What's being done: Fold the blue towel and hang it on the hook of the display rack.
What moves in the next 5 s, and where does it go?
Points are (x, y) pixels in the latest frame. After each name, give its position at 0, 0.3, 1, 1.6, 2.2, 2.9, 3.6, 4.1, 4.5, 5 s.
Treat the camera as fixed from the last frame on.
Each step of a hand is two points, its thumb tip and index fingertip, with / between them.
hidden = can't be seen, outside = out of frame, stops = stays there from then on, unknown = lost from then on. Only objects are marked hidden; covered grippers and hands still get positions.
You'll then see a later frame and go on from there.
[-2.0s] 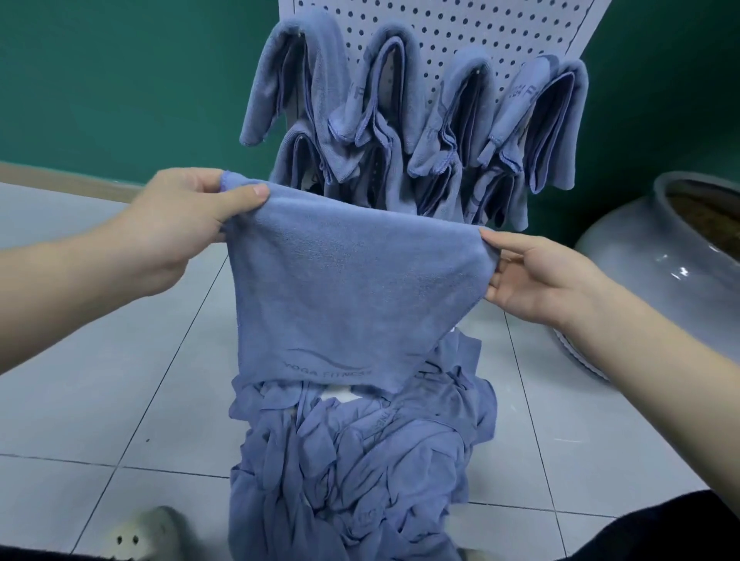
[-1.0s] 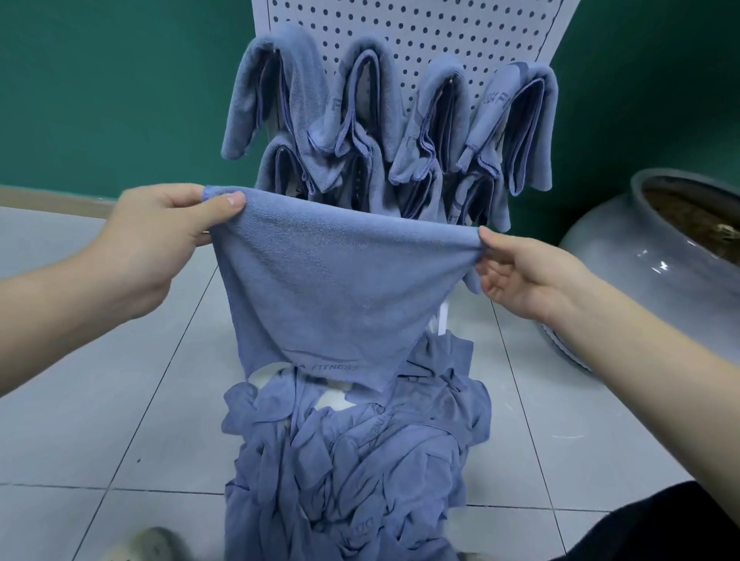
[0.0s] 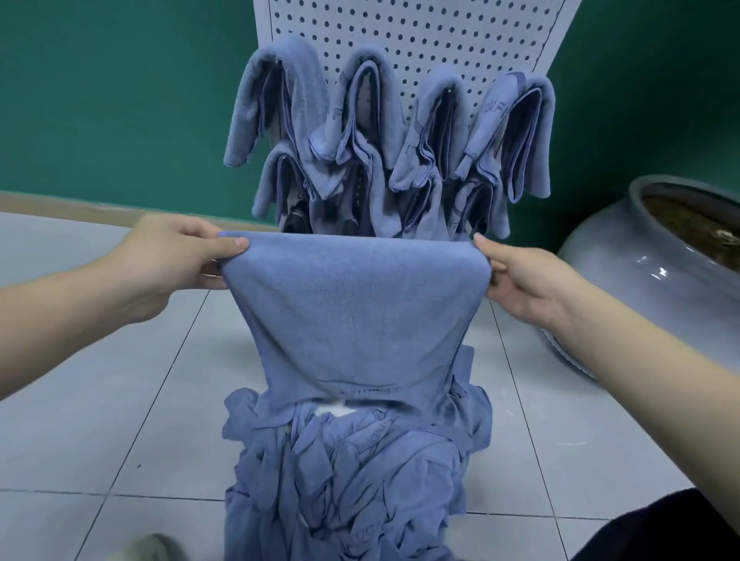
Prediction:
blue towel: (353, 318) (348, 318) (343, 381) (354, 355) (375, 341) (389, 331) (366, 325) (355, 293) (346, 324) (363, 296)
left hand: (246, 242)/(233, 253) (263, 249)/(244, 254) (360, 295)/(349, 305) (337, 309)/(401, 290) (354, 315)/(355, 300) (320, 374)/(313, 376) (306, 249)/(284, 251) (347, 273)/(345, 243) (344, 256)/(332, 235) (364, 259)/(361, 256)
right hand: (469, 241)/(464, 250) (451, 254)/(446, 257) (375, 297)/(363, 303) (386, 288)/(366, 280) (429, 256)/(400, 264) (426, 249)/(408, 276) (411, 258)/(388, 267) (429, 223)/(394, 241) (426, 239)/(398, 262) (414, 253)/(386, 269)

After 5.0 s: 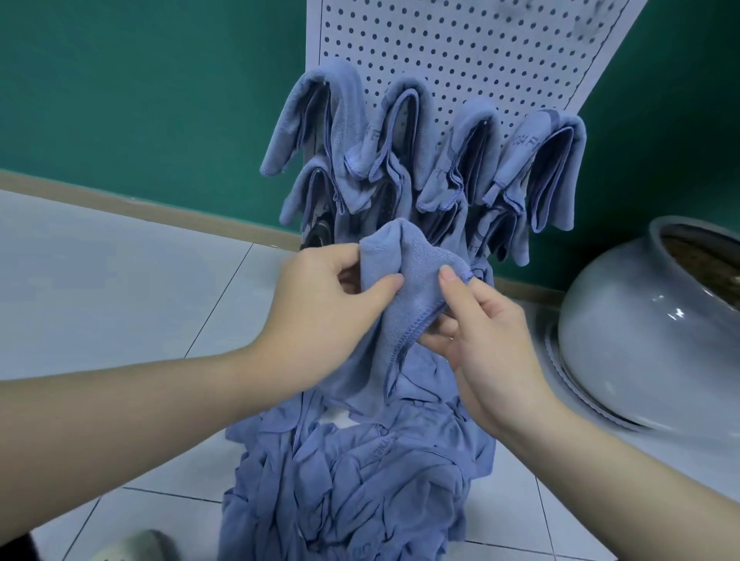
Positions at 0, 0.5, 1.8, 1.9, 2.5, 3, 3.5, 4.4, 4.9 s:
blue towel: (391, 312) (398, 332) (411, 385) (414, 353) (507, 280) (482, 283) (394, 333) (386, 305) (425, 322)
left hand: (395, 277)/(392, 273) (401, 305)/(410, 277) (421, 392)/(422, 377) (416, 405)/(416, 388) (409, 402)/(404, 407) (424, 382)/(441, 329) (405, 333)/(418, 317) (378, 284)/(399, 254) (419, 326)/(410, 280)
right hand: (444, 275)/(414, 288) (440, 275)/(417, 296) (405, 301)/(394, 279) (427, 277)/(412, 264) (590, 172)/(557, 177) (516, 205)/(476, 211) (479, 253)/(470, 255) (439, 294)/(415, 232) (438, 296)/(426, 312)

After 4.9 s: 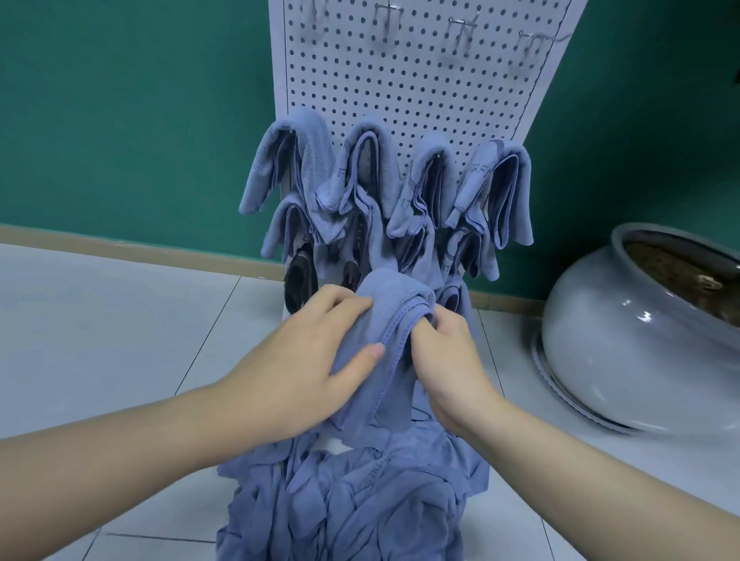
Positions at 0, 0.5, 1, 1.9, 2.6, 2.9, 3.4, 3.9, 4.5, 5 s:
blue towel: (385, 341) (360, 379) (323, 295) outside outside (277, 29) (279, 29) (308, 155) stops
left hand: (381, 345)/(375, 303) (373, 364)/(350, 331) (305, 282)/(319, 272) outside (268, 24)/(274, 31) (284, 72)/(281, 84) (275, 130)/(284, 120) (279, 285)/(287, 237) (337, 459)/(346, 425) (372, 493)/(374, 456)
right hand: (403, 316)/(394, 332) (376, 349)/(368, 371) (391, 299)/(394, 314) (332, 6)/(320, 0) (331, 39)/(326, 45) (321, 66)/(315, 44) (322, 72)/(331, 42) (363, 254)/(369, 234) (408, 511)/(407, 471) (396, 489)/(396, 472)

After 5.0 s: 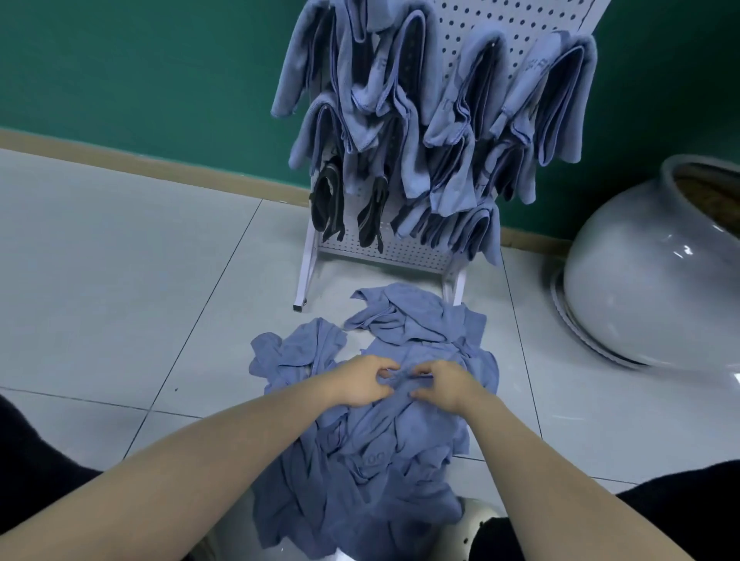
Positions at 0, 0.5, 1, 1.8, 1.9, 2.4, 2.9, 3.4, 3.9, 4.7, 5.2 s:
blue towel: (393, 411) (399, 411) (394, 280) (379, 294) (381, 295) (378, 302) (382, 292) (425, 257) (410, 259) (385, 259) (415, 228)
left hand: (392, 391)/(394, 363) (390, 403)/(387, 361) (405, 244)/(373, 247) (345, 222)/(333, 213) (342, 229)/(342, 222) (304, 229)/(317, 239) (339, 241)/(333, 228) (365, 193)/(370, 254) (385, 226)/(398, 215) (327, 166)/(343, 177) (318, 138)/(320, 157)
right hand: (413, 392)/(413, 379) (420, 368)/(429, 385) (456, 244)/(476, 260) (427, 267)/(419, 277) (435, 265)/(412, 259) (407, 319)/(395, 319) (405, 262)/(380, 257) (449, 201)/(418, 197) (448, 197)/(415, 193) (460, 200)/(437, 205) (531, 165)/(513, 167)

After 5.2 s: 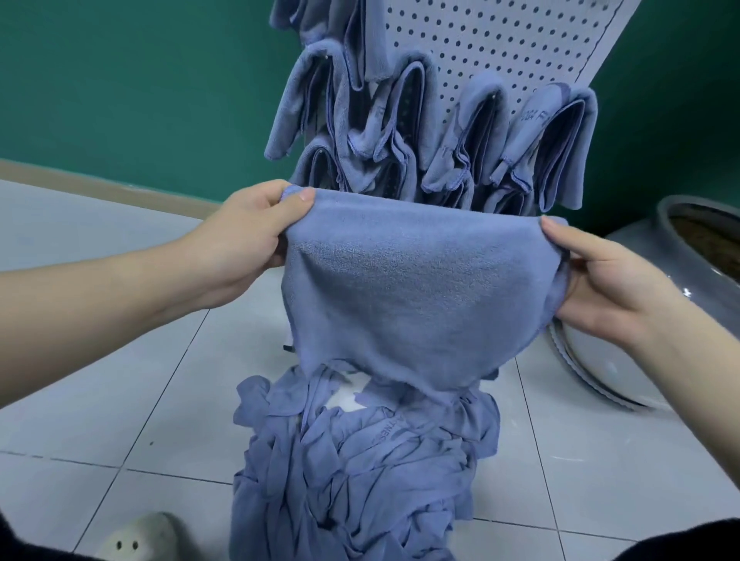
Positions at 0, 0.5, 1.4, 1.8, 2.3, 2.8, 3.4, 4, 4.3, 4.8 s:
blue towel: (416, 289) (393, 294) (392, 282) (396, 275) (401, 313) (394, 328) (370, 378) (383, 351) (383, 348) (439, 317)
left hand: (312, 191)/(314, 213) (301, 184)/(304, 211) (305, 201)/(313, 201) (295, 183)/(255, 169) (309, 225)/(290, 233) (333, 250)/(319, 262) (407, 302)/(389, 301) (405, 303)/(386, 295) (403, 317)/(377, 297) (383, 300)/(352, 306)
right hand: (540, 225)/(520, 225) (537, 235)/(530, 232) (541, 240)/(542, 239) (551, 224)/(534, 221) (513, 250)/(505, 257) (487, 261)/(474, 266) (406, 297)/(399, 311) (405, 294)/(403, 302) (449, 246)/(448, 263) (520, 217)/(511, 242)

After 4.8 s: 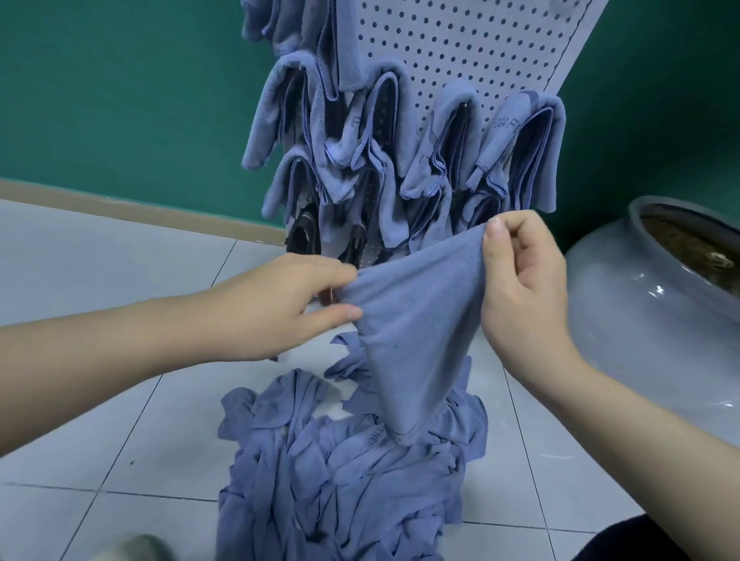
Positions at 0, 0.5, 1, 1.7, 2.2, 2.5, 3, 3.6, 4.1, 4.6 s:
blue towel: (416, 324) (398, 321) (371, 303) (364, 358) (349, 333) (368, 321) (337, 364) (386, 314) (460, 274) (445, 320)
left hand: (360, 308)/(331, 315) (355, 251)/(312, 270) (358, 248)/(366, 227) (363, 306)/(330, 301) (354, 284)/(349, 278) (358, 298)/(389, 265) (385, 269)/(344, 253) (412, 321)/(418, 309) (396, 384)/(403, 389) (401, 393)/(409, 396)
right hand: (492, 223)/(483, 248) (441, 235)/(424, 252) (440, 233)/(416, 234) (406, 281)/(387, 300) (382, 279)/(356, 284) (393, 275)/(368, 263) (376, 271)/(361, 279) (435, 216)/(402, 207) (591, 147)/(551, 140) (576, 199)/(545, 196)

